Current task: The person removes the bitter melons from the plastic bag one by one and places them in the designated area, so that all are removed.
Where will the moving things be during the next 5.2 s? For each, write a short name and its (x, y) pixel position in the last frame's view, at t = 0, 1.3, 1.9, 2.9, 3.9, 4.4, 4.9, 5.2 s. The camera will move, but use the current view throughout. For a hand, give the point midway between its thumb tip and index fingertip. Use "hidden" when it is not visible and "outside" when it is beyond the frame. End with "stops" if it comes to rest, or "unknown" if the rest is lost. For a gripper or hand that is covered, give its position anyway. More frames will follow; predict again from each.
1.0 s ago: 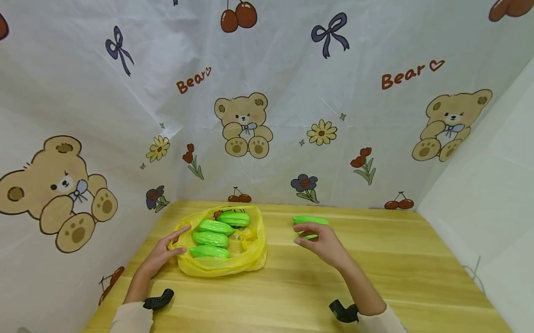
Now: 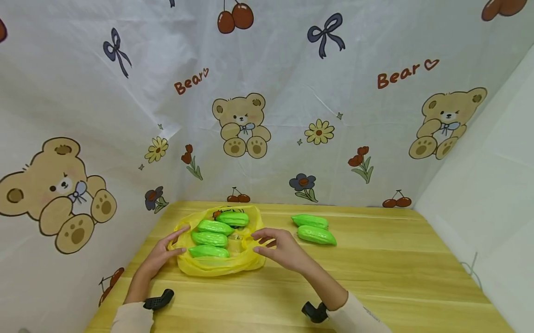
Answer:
right hand: (255, 245) (223, 246) (220, 254) (220, 256) (218, 254) (220, 250) (224, 246) (228, 246)

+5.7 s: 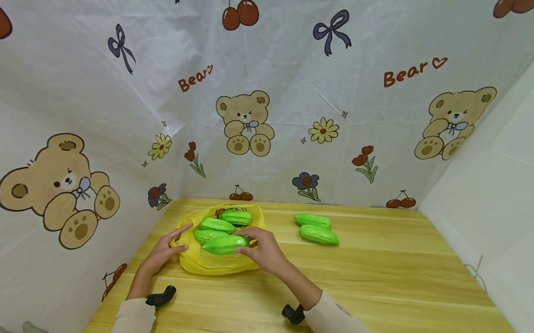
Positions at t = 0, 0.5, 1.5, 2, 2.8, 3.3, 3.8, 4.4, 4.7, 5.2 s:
green bitter melon: (226, 244) (236, 242) (271, 243) (283, 244) (295, 241) (302, 241) (307, 243) (313, 245) stops
right hand: (237, 244) (248, 241) (285, 243) (298, 244) (310, 242) (317, 243) (321, 244) (327, 246) stops

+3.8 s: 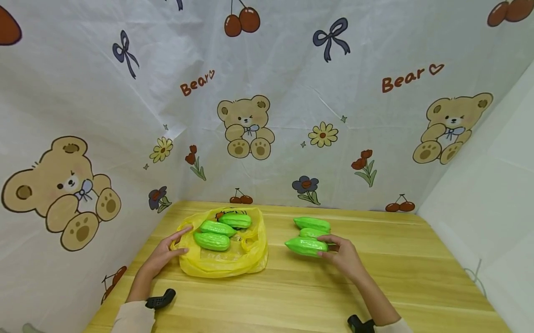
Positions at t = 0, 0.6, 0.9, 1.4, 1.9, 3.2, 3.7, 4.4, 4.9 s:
right hand: (321, 247) (327, 249) (329, 249) (331, 249) (331, 250) (333, 247) (327, 242) (320, 242) (315, 243)

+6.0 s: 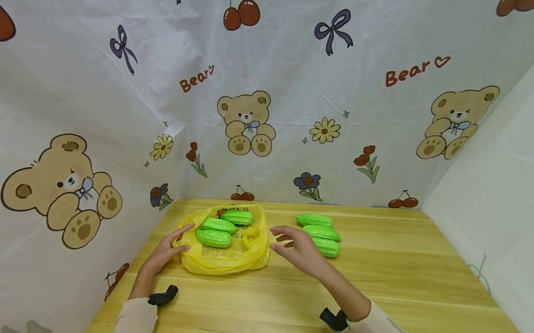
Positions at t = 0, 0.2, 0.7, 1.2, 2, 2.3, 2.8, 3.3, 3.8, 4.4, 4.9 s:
right hand: (273, 240) (264, 237) (248, 235) (236, 233) (229, 232) (228, 233) (226, 236) (224, 239) (223, 239) (224, 238) (228, 235)

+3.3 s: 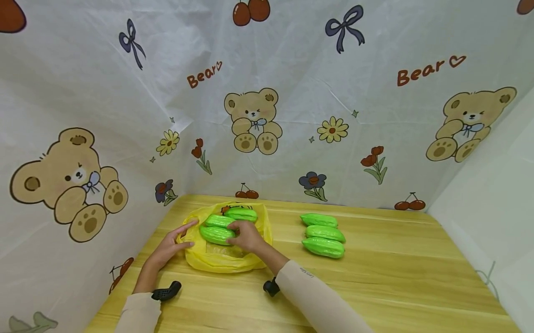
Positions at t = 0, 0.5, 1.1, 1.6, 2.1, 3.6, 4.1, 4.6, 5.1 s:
green bitter melon: (218, 235) (218, 235) (219, 235) (223, 233) (225, 231) (245, 236) (257, 241) (270, 245) (284, 253)
right hand: (228, 237) (227, 237) (228, 236) (232, 233) (235, 231) (259, 236) (272, 241) (287, 247) (299, 256)

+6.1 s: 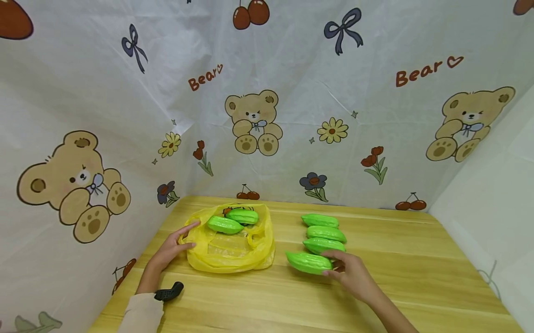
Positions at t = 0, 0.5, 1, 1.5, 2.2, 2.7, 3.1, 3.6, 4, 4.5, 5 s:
green bitter melon: (310, 263) (318, 264) (322, 265) (326, 264) stops
right hand: (324, 265) (334, 267) (338, 269) (343, 268) (347, 262) (336, 250) (310, 246) (279, 239) (260, 230) (245, 229) (239, 229)

